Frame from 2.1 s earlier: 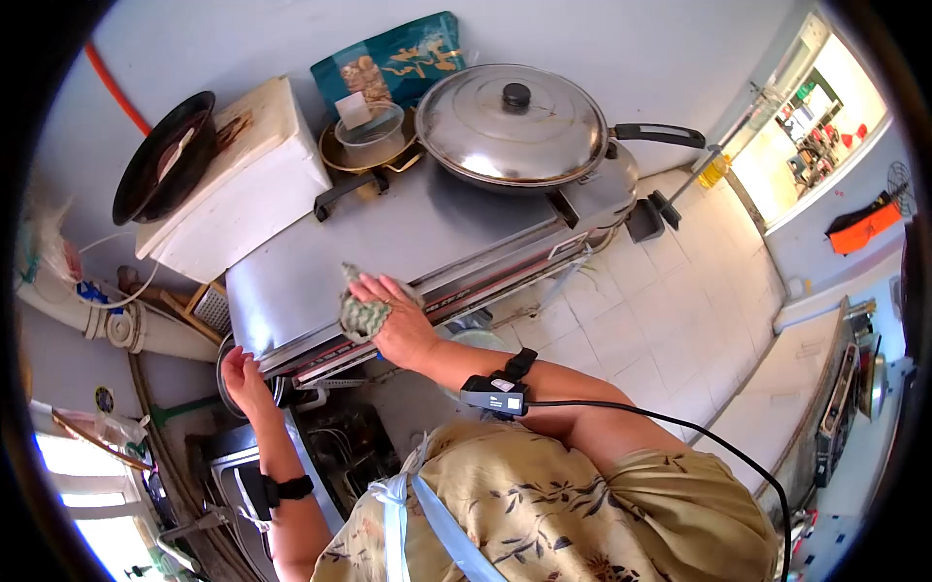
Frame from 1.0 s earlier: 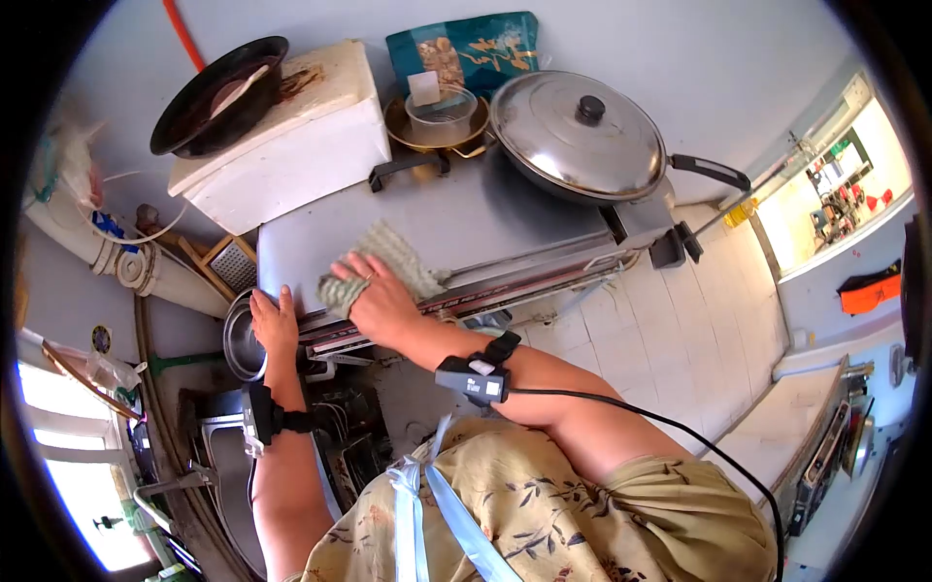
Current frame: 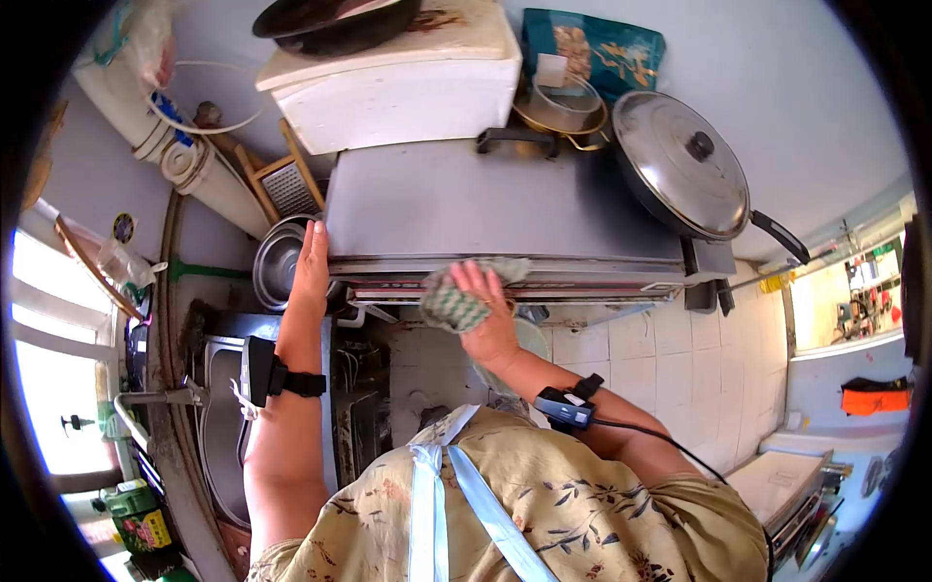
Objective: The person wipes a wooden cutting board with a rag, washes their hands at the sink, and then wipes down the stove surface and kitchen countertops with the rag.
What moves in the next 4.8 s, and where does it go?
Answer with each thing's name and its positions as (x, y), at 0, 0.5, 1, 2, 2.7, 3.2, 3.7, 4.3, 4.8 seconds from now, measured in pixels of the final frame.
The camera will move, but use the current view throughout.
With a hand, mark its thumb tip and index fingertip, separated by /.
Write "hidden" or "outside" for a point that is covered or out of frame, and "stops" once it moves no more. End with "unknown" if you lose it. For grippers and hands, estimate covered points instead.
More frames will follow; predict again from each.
green-grey rag: (459, 298) (308, 267) (431, 280) (401, 199) (585, 248) (448, 229) (435, 226) stops
left hand: (316, 230)/(306, 229) (259, 287)/(265, 279) (315, 252)/(309, 244) (381, 251)/(324, 219) (416, 219)/(381, 181) (207, 301)/(195, 293) unknown
right hand: (453, 311)/(440, 276) (315, 272)/(294, 255) (452, 284)/(436, 276) (378, 228)/(396, 223) (594, 274)/(587, 269) (440, 245)/(431, 237) (422, 242)/(424, 232) stops

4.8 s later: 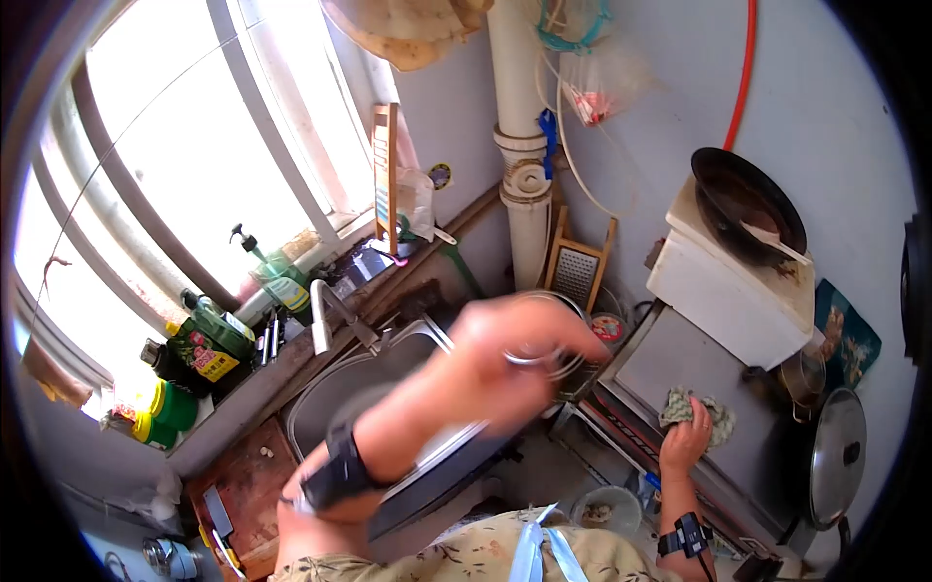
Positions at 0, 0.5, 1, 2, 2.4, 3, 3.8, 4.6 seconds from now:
green-grey rag: (695, 415) (695, 415) (697, 417) (698, 417) (742, 433) (775, 477) hidden hidden
left hand: (548, 362)/(579, 354) (337, 189)/(336, 168) (328, 166)/(333, 153) (367, 211)/(361, 197) (511, 325)/(512, 308) (775, 517)/(783, 504) (791, 578)/(788, 576) outside/(697, 581)
right hand: (680, 420)/(684, 410) (685, 426)/(692, 408) (686, 433)/(697, 411) (680, 422)/(691, 404) (726, 437)/(725, 434) (756, 491)/(766, 475) unknown

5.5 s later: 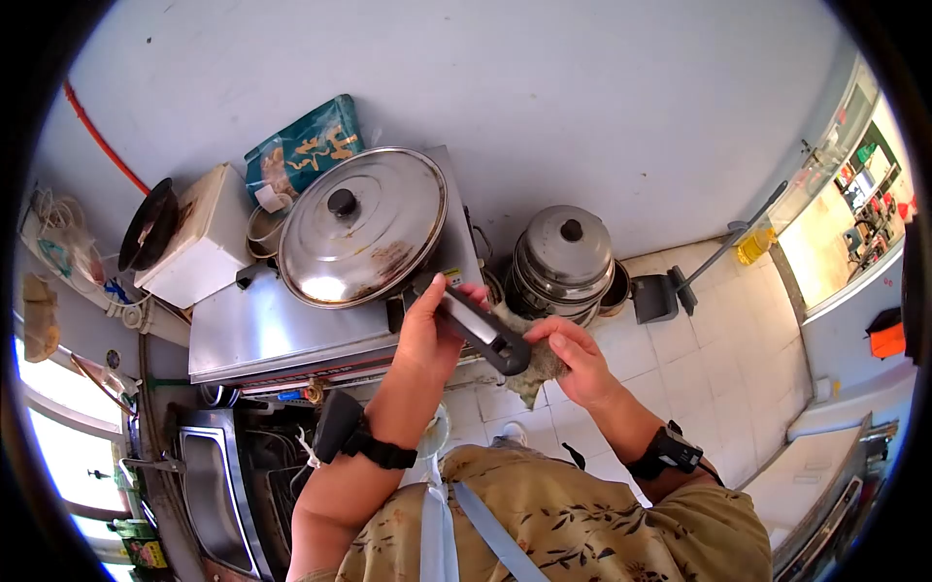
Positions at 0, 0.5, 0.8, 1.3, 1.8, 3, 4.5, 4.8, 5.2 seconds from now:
green-grey rag: (530, 361) (439, 269) (444, 251) (452, 225) (449, 248) (444, 183) (451, 244) (487, 289) (450, 154)
left hand: (437, 275)/(456, 284) (422, 310)/(424, 311) (407, 325)/(409, 321) (404, 327)/(412, 324) (401, 329)/(407, 326) (402, 326)/(411, 321) (401, 323)/(410, 316) (402, 323)/(410, 318) (406, 317)/(410, 314)
right hand: (555, 333)/(534, 330) (458, 295)/(443, 278) (458, 246)/(441, 230) (469, 258)/(454, 241) (470, 272)/(455, 252) (466, 214)/(451, 198) (478, 263)/(465, 254) (500, 274)/(493, 269) (445, 157)/(447, 158)

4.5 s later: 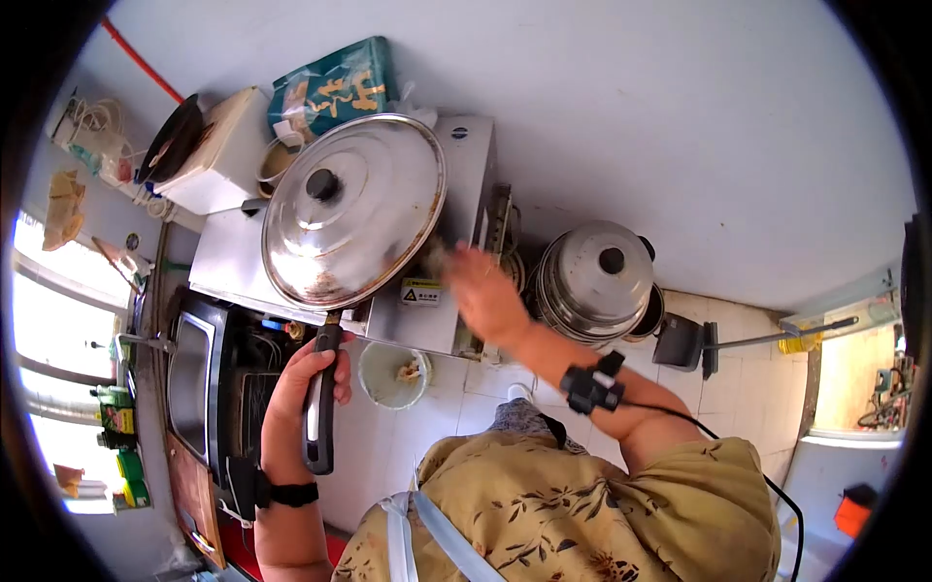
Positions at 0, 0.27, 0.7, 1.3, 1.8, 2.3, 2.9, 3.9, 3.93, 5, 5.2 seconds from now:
green-grey rag: (437, 258) (451, 330) (497, 130) (469, 238) (470, 368) (454, 366) (391, 331) (407, 421) (400, 421) (285, 283) (271, 252)
left hand: (329, 353)/(350, 339) (329, 355)/(350, 340) (331, 353)/(351, 337) (329, 351)/(353, 342) (315, 348)/(341, 347) (309, 389)/(332, 382) (294, 410)/(327, 403) (401, 424)/(431, 414) (398, 423)/(425, 413) (293, 297)/(277, 280) (261, 265)/(253, 253)
right hand: (460, 290)/(449, 276) (475, 318)/(469, 308) (488, 133)/(495, 133) (461, 274)/(471, 248) (470, 385)/(474, 361) (471, 343)/(458, 334) (412, 374)/(396, 344) (413, 442)/(404, 409) (410, 445)/(400, 413) (419, 351)/(404, 331) (422, 350)/(404, 328)

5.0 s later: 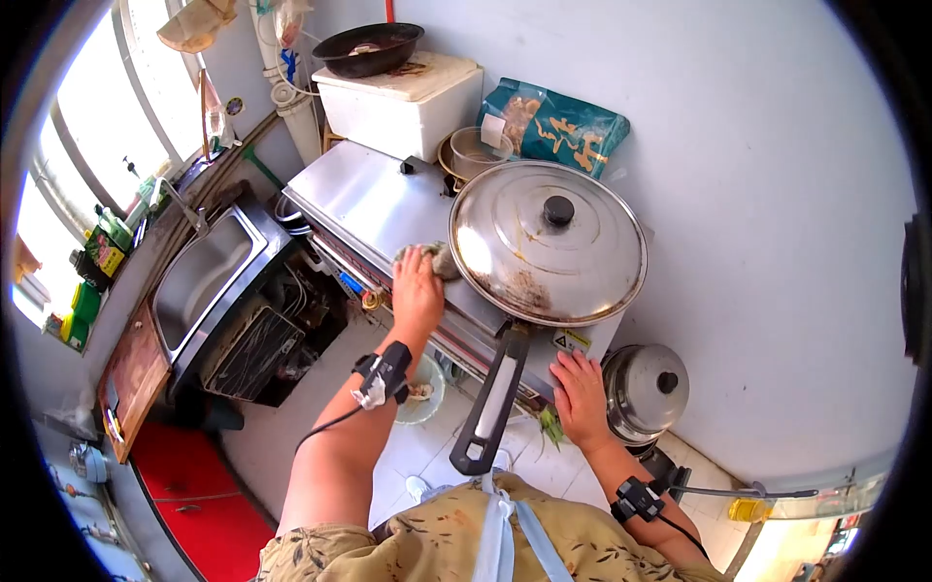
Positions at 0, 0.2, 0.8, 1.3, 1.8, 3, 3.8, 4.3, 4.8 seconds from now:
green-grey rag: (433, 260) (422, 222) (411, 192) (418, 283) (422, 253) (444, 396) (657, 263) (638, 240) (619, 304)
left hand: (433, 278)/(425, 252) (406, 226)/(401, 210) (436, 206)/(439, 191) (407, 311)/(422, 304) (441, 262)/(443, 245) (445, 405)/(445, 399) (470, 415)/(482, 413) (435, 448)/(444, 445) (410, 503)/(421, 498)
right hand: (559, 390)/(557, 368) (558, 390)/(555, 366) (556, 391)/(553, 365) (556, 392)/(552, 371) (556, 388)/(554, 366) (551, 404)/(551, 381) (660, 251)/(668, 239) (629, 241)/(632, 228) (613, 314)/(622, 293)

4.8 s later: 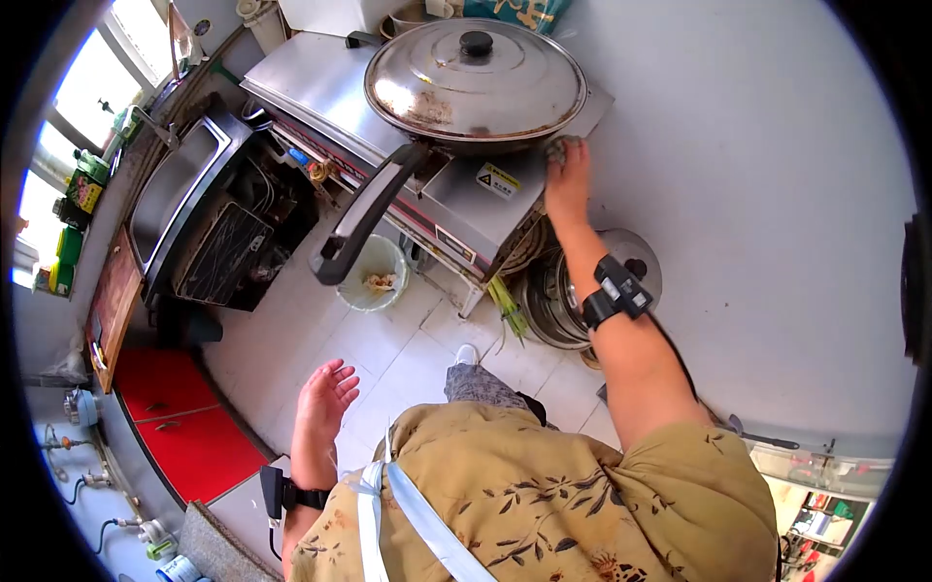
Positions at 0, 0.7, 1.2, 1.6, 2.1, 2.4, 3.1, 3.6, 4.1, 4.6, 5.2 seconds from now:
green-grey rag: (561, 150) (496, 268) (613, 107) (577, 161) (560, 223) (586, 147) (489, 275) (512, 253) (610, 131) (586, 101) (487, 190)
left hand: (326, 366)/(339, 362) (364, 391)/(376, 387) (445, 289)/(449, 284) (495, 238)/(483, 239) (496, 228)/(482, 230) (504, 225)/(487, 226) (493, 232)/(480, 233) (502, 245)/(476, 240) (488, 236)/(472, 235) (486, 240)/(475, 232) (460, 266)/(458, 255)
right hand: (553, 160)/(565, 140) (495, 297)/(488, 274) (612, 101)/(608, 100) (573, 167)/(583, 150) (575, 214)/(570, 208) (606, 123)/(596, 127) (502, 266)/(498, 255) (521, 244)/(513, 234) (622, 121)/(614, 113) (583, 111)/(585, 99) (494, 226)/(479, 214)

